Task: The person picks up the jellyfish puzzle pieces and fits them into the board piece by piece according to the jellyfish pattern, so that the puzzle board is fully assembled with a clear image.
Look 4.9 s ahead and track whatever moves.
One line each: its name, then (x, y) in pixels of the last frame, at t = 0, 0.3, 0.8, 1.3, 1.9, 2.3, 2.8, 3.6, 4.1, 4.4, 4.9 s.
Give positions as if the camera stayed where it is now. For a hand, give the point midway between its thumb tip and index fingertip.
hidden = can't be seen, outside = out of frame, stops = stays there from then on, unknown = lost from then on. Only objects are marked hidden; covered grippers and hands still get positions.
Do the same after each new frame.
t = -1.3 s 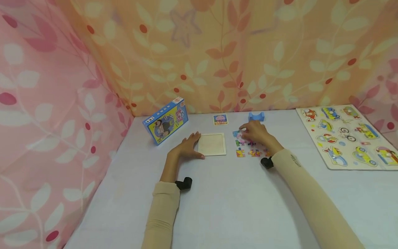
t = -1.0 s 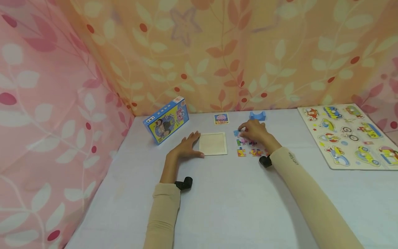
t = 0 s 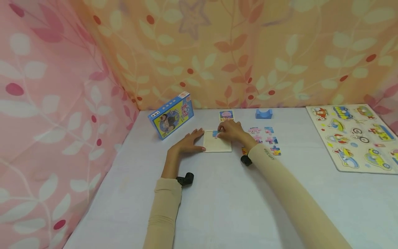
pink and blue edge jigsaw piece: (254, 130) (254, 130) (254, 130) (254, 130) (254, 130) (254, 130) (255, 130) (253, 129) (232, 129) (222, 132) (217, 134)
right hand: (217, 134) (212, 135) (210, 135) (211, 134) (241, 121) (260, 129) (257, 130) (255, 129) (235, 129) (225, 133) (219, 134)

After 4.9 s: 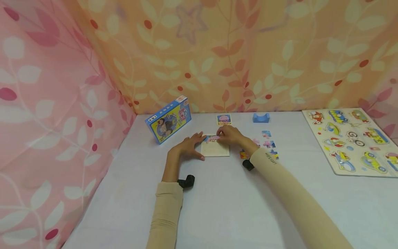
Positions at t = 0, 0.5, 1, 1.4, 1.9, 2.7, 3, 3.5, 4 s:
right hand: (217, 138) (212, 139) (213, 139) (213, 139) (213, 140) (213, 138) (214, 137) (249, 125) (272, 132)

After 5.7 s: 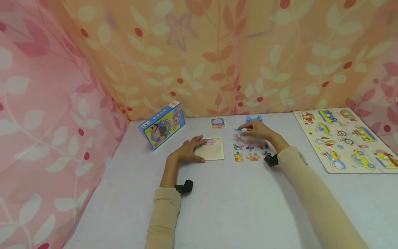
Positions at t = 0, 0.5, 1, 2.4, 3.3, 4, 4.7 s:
blue corner jigsaw piece with pink patch: (239, 131) (217, 139) stops
green and pink edge jigsaw piece: (238, 147) (238, 147) (238, 147) (238, 147) (238, 147) (238, 146) (215, 145)
right hand: (239, 133) (217, 140) (216, 140) (214, 142) (242, 143) (239, 146) (217, 145)

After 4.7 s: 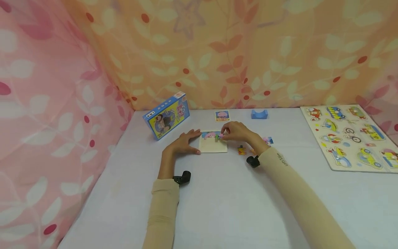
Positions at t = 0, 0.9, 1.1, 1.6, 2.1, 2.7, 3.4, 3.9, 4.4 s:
green and pink edge jigsaw piece: (220, 138) (206, 139) stops
right hand: (221, 138) (206, 141) (205, 139) (204, 140) (205, 140) (207, 139) (206, 141) (213, 136) (251, 135)

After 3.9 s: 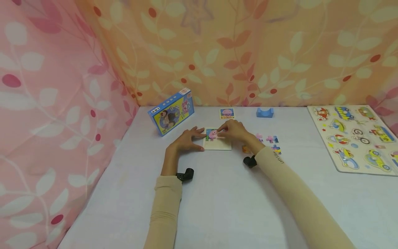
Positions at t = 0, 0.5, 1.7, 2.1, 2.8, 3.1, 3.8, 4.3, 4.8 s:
pink jellyfish face jigsaw piece: (259, 138) (259, 138) (257, 137) (237, 134) (219, 137) stops
right hand: (218, 134) (256, 133) (260, 138) (239, 134) (221, 137) (216, 137) (215, 139) (240, 130) (273, 132)

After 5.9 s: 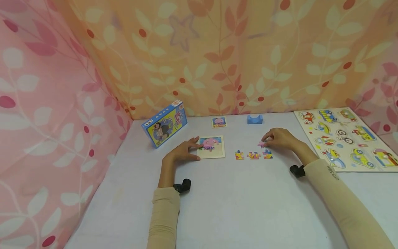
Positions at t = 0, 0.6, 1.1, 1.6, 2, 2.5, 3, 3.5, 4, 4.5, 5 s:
pink and dark blue jigsaw piece: (264, 144) (263, 144) (254, 140) (220, 143) (217, 144) stops
right hand: (263, 144) (266, 144) (258, 141) (224, 143) (219, 146) (216, 146) (216, 146) (216, 146) (219, 145) (243, 154) (242, 158)

